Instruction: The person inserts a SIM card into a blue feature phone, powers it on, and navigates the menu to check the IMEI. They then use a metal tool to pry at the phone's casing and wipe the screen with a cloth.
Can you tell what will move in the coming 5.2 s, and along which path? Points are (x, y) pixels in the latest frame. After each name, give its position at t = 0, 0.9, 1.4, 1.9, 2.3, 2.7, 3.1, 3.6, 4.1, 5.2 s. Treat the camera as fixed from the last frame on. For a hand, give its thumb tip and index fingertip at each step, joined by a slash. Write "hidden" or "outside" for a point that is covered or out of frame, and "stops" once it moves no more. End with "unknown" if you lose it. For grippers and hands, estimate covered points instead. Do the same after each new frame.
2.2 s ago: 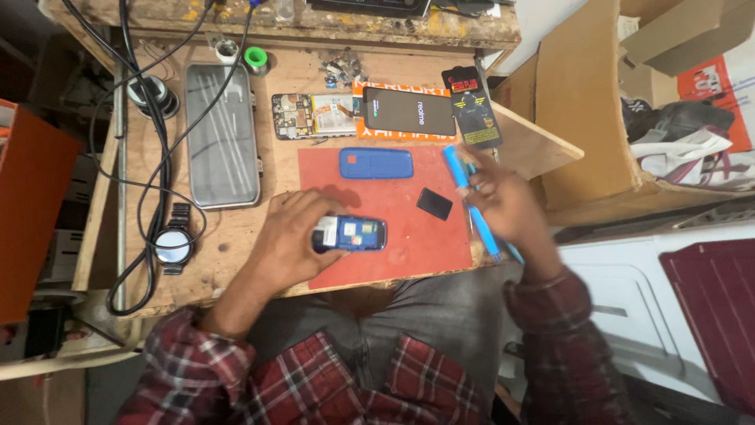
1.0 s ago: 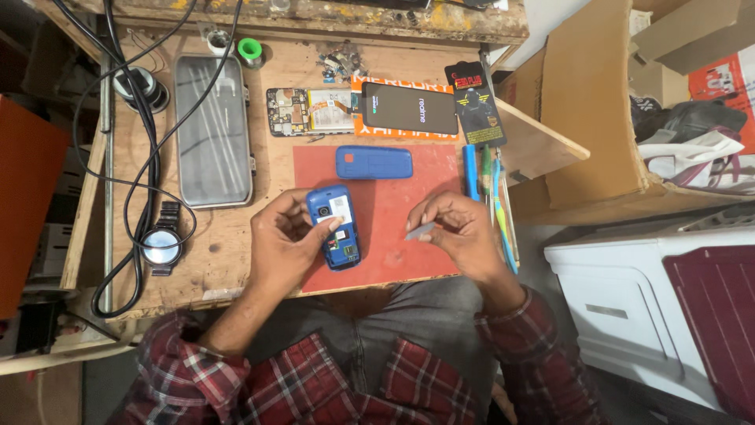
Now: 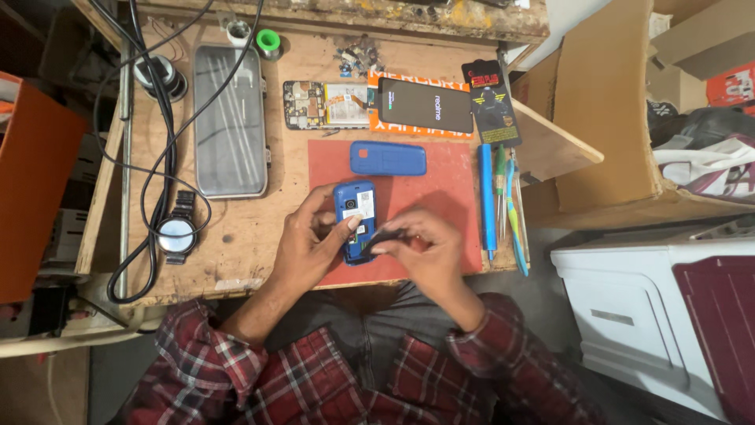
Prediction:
blue feature phone: (356, 222) (356, 226) (360, 211) (365, 219) (363, 219) (349, 232) (348, 234) (348, 235) (352, 231) (353, 230)
black phone battery: (383, 240) (358, 244) hidden hidden hidden hidden hidden hidden hidden hidden
left hand: (356, 219)/(350, 189) (353, 221)/(350, 191) (342, 216)/(340, 185) (354, 225)/(341, 184) (356, 226)/(341, 181) (344, 205)/(335, 197) (365, 226)/(341, 202) (362, 242)/(344, 189) (356, 231)/(348, 185) (360, 245)/(350, 183)
right hand: (378, 243)/(390, 226) (354, 250)/(354, 225) (365, 246)/(374, 206) (380, 236)/(367, 211) (379, 238)/(368, 209) (371, 250)/(358, 219) (370, 247)/(359, 227) (370, 251)/(358, 219) stops

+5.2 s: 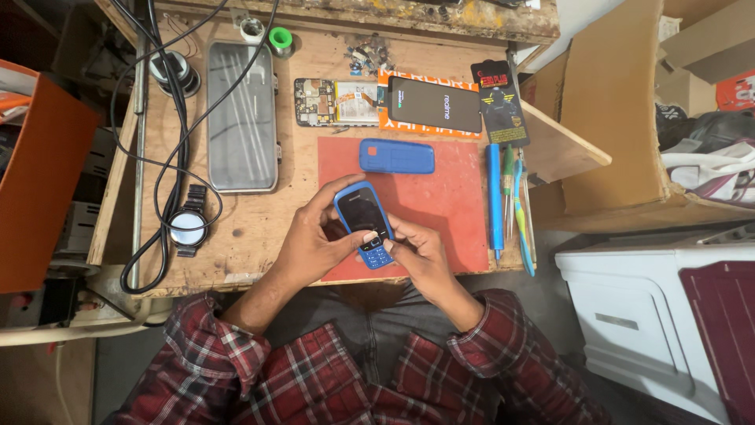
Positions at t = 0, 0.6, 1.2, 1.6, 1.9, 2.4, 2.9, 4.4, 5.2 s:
blue feature phone: (365, 224) (365, 224) (365, 224) (365, 224) (365, 224) (365, 225) (366, 222) (355, 211) (321, 221)
blue phone back cover: (396, 156) (396, 156) (396, 156) (396, 156) (396, 156) (396, 156) (396, 156) (405, 176) (416, 180)
left hand: (372, 239)/(363, 178) (372, 238)/(364, 180) (372, 239)/(363, 181) (373, 239)/(364, 181) (372, 238)/(364, 180) (372, 239)/(362, 180) (372, 231)/(359, 178) (355, 220)/(347, 180) (277, 186)/(325, 159)
right hand: (386, 242)/(374, 212) (386, 243)/(374, 213) (386, 242)/(374, 212) (386, 242)/(373, 213) (386, 242)/(373, 213) (385, 243)/(374, 212) (372, 266)/(377, 203) (412, 195)/(418, 192) (447, 198)/(440, 149)

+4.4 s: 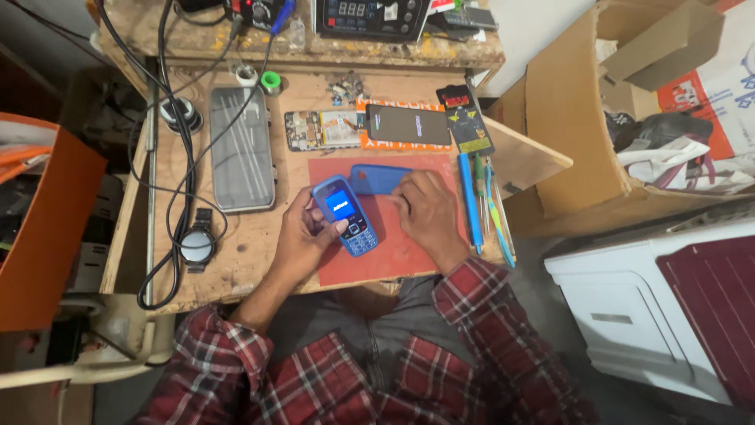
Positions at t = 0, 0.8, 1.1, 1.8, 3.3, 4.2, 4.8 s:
blue feature phone: (344, 215) (315, 222) (321, 227) (317, 225) (346, 208) stops
blue phone back cover: (386, 181) (394, 180) (351, 208) (316, 223) (346, 205) hidden hidden
left hand: (346, 222)/(336, 188) (275, 194)/(316, 169) (285, 197)/(323, 179) (320, 207)/(320, 178) (318, 202)/(317, 183) (347, 222)/(341, 189) (345, 223)/(342, 192)
right hand: (394, 198)/(399, 195) (424, 196)/(412, 153) (380, 231)/(354, 199) (342, 251)/(341, 208) (376, 227)/(368, 204) (366, 226)/(363, 190) (362, 228)/(360, 192)

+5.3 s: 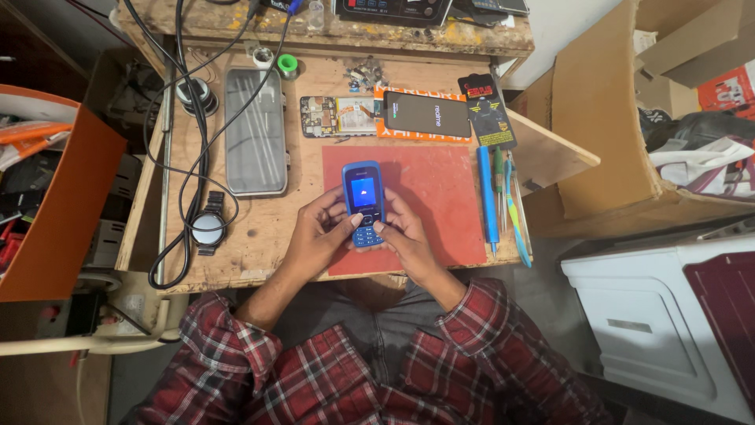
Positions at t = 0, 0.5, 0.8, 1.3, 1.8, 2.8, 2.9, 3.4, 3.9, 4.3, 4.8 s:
blue feature phone: (365, 204) (364, 205) (365, 205) (351, 216) (352, 216) (361, 207) stops
left hand: (357, 218)/(357, 187) (358, 218)/(357, 188) (358, 218)/(356, 187) (360, 209)/(353, 200) (347, 205)/(353, 193) (357, 221)/(355, 181) stops
right hand: (376, 224)/(375, 186) (378, 222)/(380, 186) (378, 224)/(378, 187) (367, 237)/(366, 199) (366, 236)/(362, 199) (372, 227)/(377, 183) (368, 235)/(376, 182) (361, 248)/(376, 178) (363, 248)/(372, 183) (367, 240)/(375, 179) (377, 230)/(375, 182)

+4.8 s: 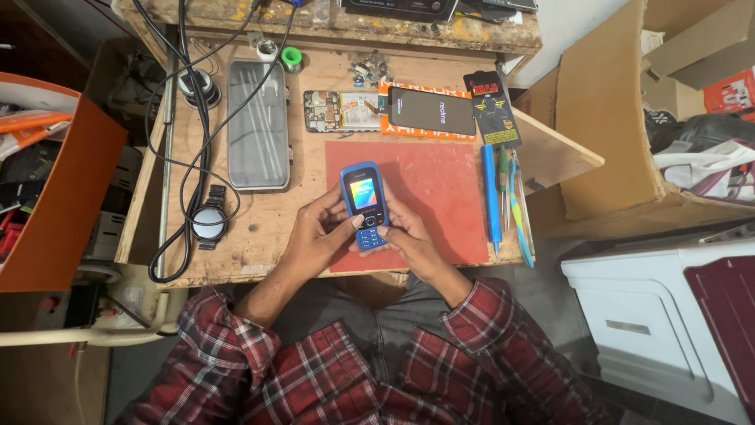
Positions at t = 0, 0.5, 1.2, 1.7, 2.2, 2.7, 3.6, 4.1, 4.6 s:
right hand: (380, 229)/(378, 180) (380, 224)/(380, 179) (371, 248)/(385, 175) (370, 247)/(385, 176) (370, 247)/(386, 176) (371, 247)/(386, 176) (384, 227)/(380, 182) (372, 244)/(378, 178) (370, 252)/(383, 172)

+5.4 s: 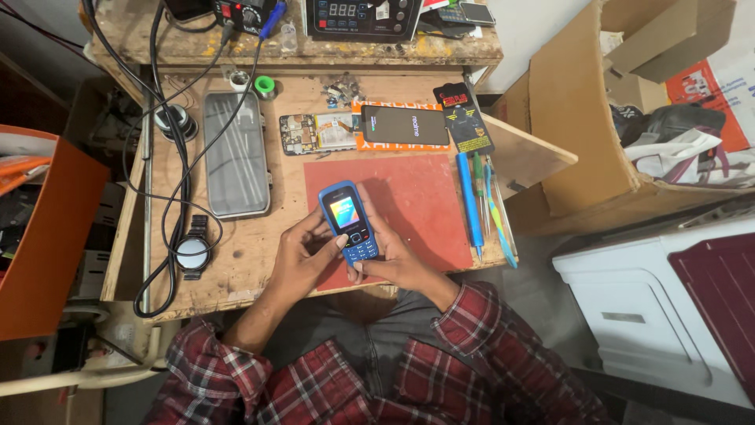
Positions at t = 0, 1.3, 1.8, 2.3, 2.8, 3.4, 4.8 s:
left hand: (344, 238)/(344, 206) (344, 240)/(342, 203) (343, 239)/(342, 204) (345, 250)/(320, 186) (346, 255)/(324, 184) (348, 256)/(320, 183) (340, 261)/(321, 184)
right hand: (355, 264)/(363, 190) (365, 245)/(363, 191) (365, 246)/(363, 191) (358, 254)/(363, 192) (359, 255)/(363, 194) (358, 253)/(363, 194) (364, 250)/(363, 196)

